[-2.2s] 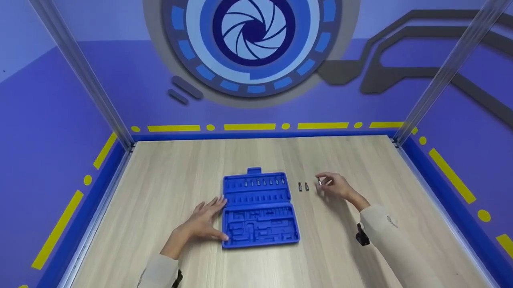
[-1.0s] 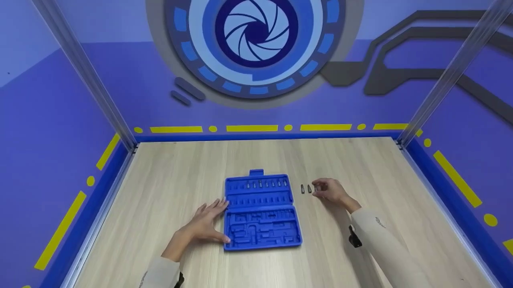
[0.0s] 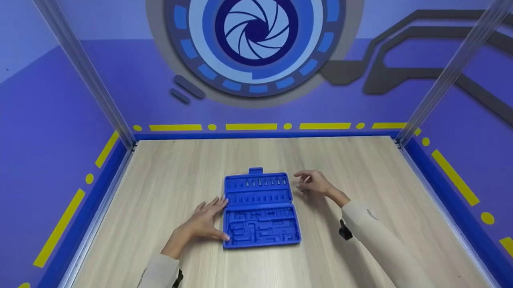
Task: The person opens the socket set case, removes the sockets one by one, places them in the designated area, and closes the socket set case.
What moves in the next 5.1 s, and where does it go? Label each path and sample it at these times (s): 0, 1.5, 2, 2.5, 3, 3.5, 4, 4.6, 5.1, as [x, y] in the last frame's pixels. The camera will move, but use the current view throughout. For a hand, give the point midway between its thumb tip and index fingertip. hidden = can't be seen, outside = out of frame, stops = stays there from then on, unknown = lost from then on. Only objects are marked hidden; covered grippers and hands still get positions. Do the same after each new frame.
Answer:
small metal bit socket: [248, 183] [248, 183] [248, 182] [248, 181] [248, 181] [251, 183] [268, 179] [295, 176] [307, 175]
right hand: [299, 184] [252, 184] [251, 184] [250, 184] [250, 185] [252, 186] [271, 181] [296, 176] [308, 174]

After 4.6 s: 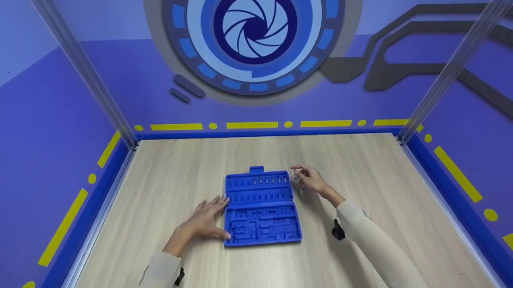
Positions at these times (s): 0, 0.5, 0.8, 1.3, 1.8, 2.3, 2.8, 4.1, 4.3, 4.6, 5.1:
small metal bit socket: [296, 174] [308, 173] [311, 172] [319, 173] [324, 179] [319, 185] stops
right hand: [297, 174] [309, 172] [312, 174] [320, 177] [323, 183] [318, 187] [320, 183] [265, 181] [259, 182] stops

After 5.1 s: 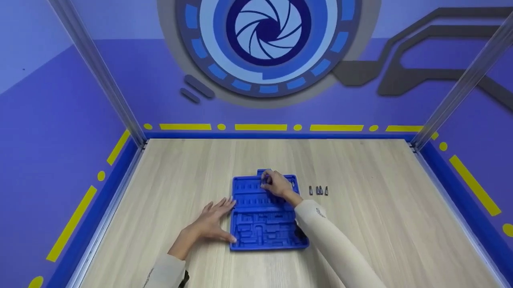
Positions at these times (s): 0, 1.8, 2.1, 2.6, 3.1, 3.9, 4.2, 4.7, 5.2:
small metal bit socket: [263, 183] [305, 180] [319, 180] [334, 182] [341, 183] [334, 191] stops
right hand: [265, 186] [307, 182] [321, 182] [334, 184] [341, 186] [334, 193] [334, 193] [336, 191] [318, 188]

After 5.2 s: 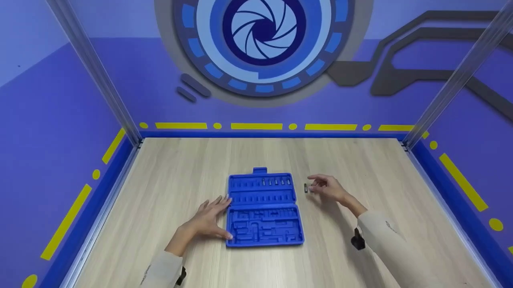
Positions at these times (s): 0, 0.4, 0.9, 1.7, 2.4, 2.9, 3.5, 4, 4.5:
small metal bit socket: [264, 182] [264, 182] [264, 182] [264, 181] [264, 180] [266, 179] [276, 179] [292, 177] [307, 179]
right hand: [313, 186] [294, 185] [274, 184] [267, 184] [266, 184] [269, 185] [279, 182] [294, 178] [309, 183]

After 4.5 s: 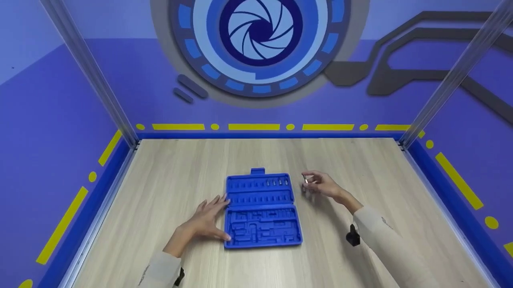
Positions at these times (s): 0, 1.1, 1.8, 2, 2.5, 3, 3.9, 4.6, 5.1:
small metal bit socket: [305, 179] [335, 183] [333, 187] [333, 188] [330, 188] [330, 187] hidden [331, 188] [331, 188]
right hand: [307, 183] [336, 187] [335, 190] [334, 190] [331, 190] [334, 187] [300, 181] [272, 184] [271, 183]

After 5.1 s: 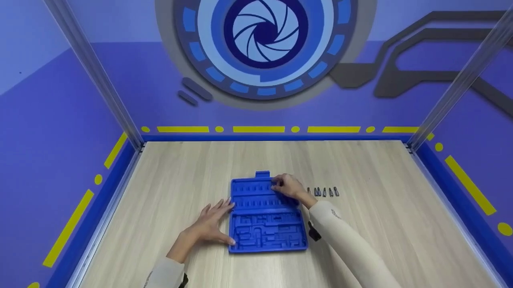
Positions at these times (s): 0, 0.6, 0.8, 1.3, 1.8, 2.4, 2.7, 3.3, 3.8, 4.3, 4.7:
small metal bit socket: [273, 184] [273, 183] [274, 183] [275, 183] [284, 180] [304, 179] [314, 180] [329, 182] [342, 183] [347, 186] [343, 190]
right hand: [276, 187] [276, 187] [275, 188] [277, 190] [285, 185] [306, 181] [316, 182] [330, 185] [343, 186] [349, 189] [344, 192]

